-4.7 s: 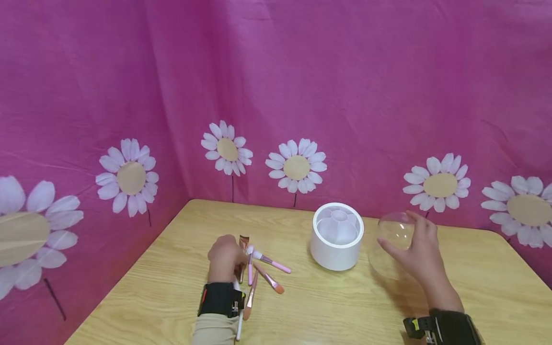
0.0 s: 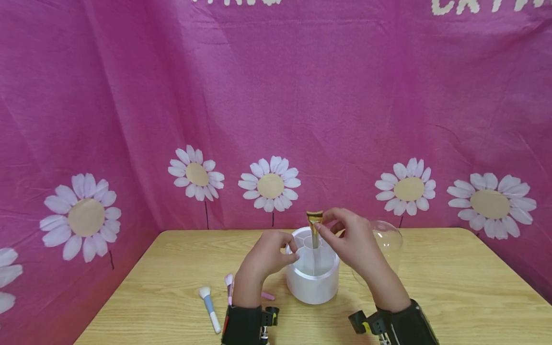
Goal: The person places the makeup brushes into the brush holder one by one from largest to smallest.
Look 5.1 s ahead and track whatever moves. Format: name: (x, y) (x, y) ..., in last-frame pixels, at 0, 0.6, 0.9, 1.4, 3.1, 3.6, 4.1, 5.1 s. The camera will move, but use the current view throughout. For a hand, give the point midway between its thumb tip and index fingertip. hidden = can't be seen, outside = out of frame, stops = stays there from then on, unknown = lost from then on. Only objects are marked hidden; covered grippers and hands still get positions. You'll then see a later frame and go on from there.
white brush holder: (312, 265) (312, 265) (313, 265) (312, 256) stops
blue and white makeup brush: (210, 309) (210, 309) (210, 309) (210, 309) hidden hidden (213, 271) (311, 243)
left hand: (299, 254) (299, 252) (297, 247) (298, 238) unknown
right hand: (319, 223) (320, 223) (320, 224) (320, 224) (324, 224) (326, 225) (326, 226) (316, 237)

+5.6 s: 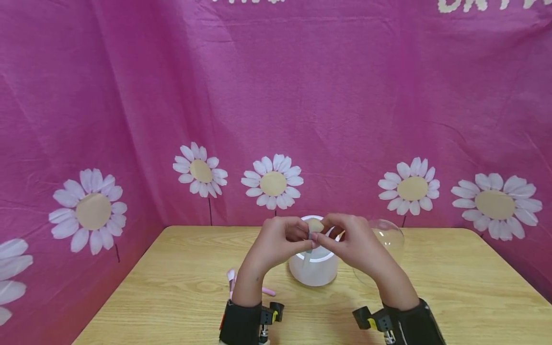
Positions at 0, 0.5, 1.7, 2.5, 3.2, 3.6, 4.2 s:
blue and white makeup brush: (311, 241) (327, 233) (331, 231) (326, 237) (325, 241) (325, 241) (324, 251)
left hand: (317, 237) (309, 234) (302, 238) stops
right hand: (317, 235) (331, 226) (336, 223) (330, 227) (328, 232) stops

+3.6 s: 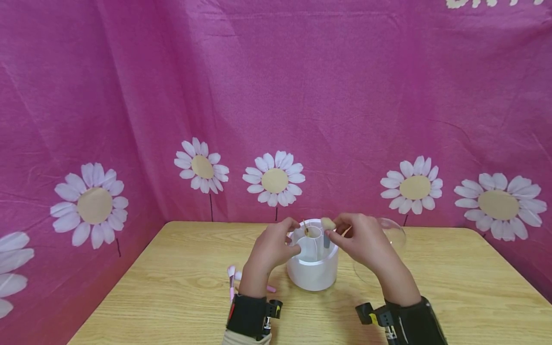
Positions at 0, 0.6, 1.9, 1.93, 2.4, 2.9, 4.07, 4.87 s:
small pink makeup brush: (269, 288) (269, 288) (269, 288) (269, 288) (269, 288) (269, 288) hidden (263, 243)
left hand: (301, 234) (303, 236) (292, 239) (290, 239) (253, 258) (260, 271) unknown

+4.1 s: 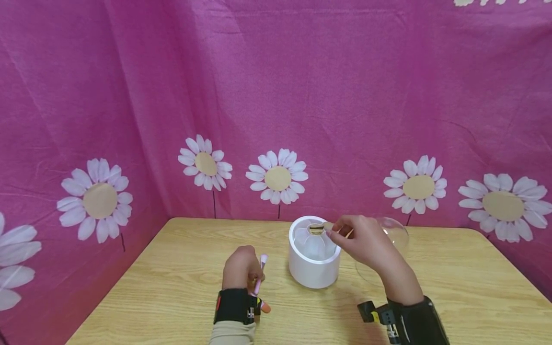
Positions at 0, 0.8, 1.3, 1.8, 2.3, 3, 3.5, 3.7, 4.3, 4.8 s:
small pink makeup brush: hidden (268, 239) (284, 222) (317, 224) (324, 223) (330, 229) (327, 236) (327, 238) (326, 243) (327, 243)
right hand: (331, 233) (330, 233) (324, 228) (322, 224) (327, 218) (331, 221) (327, 229) stops

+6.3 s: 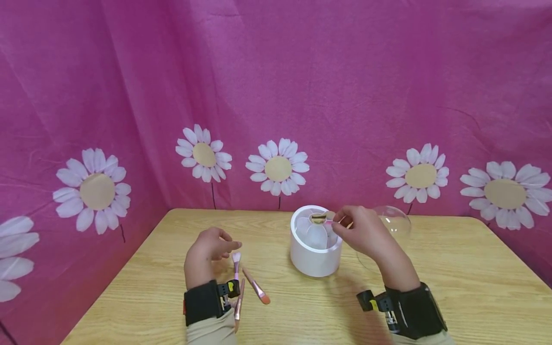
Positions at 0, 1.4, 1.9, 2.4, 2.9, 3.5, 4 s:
small pink makeup brush: (236, 271) (241, 262) (259, 239) (283, 225) (304, 229) (319, 224) (328, 222)
left hand: (242, 242) (250, 248) (270, 227) (296, 216) (316, 220) (324, 227) (324, 227)
right hand: (333, 224) (333, 228) (333, 227) (320, 224) (316, 225) (324, 221) (326, 215)

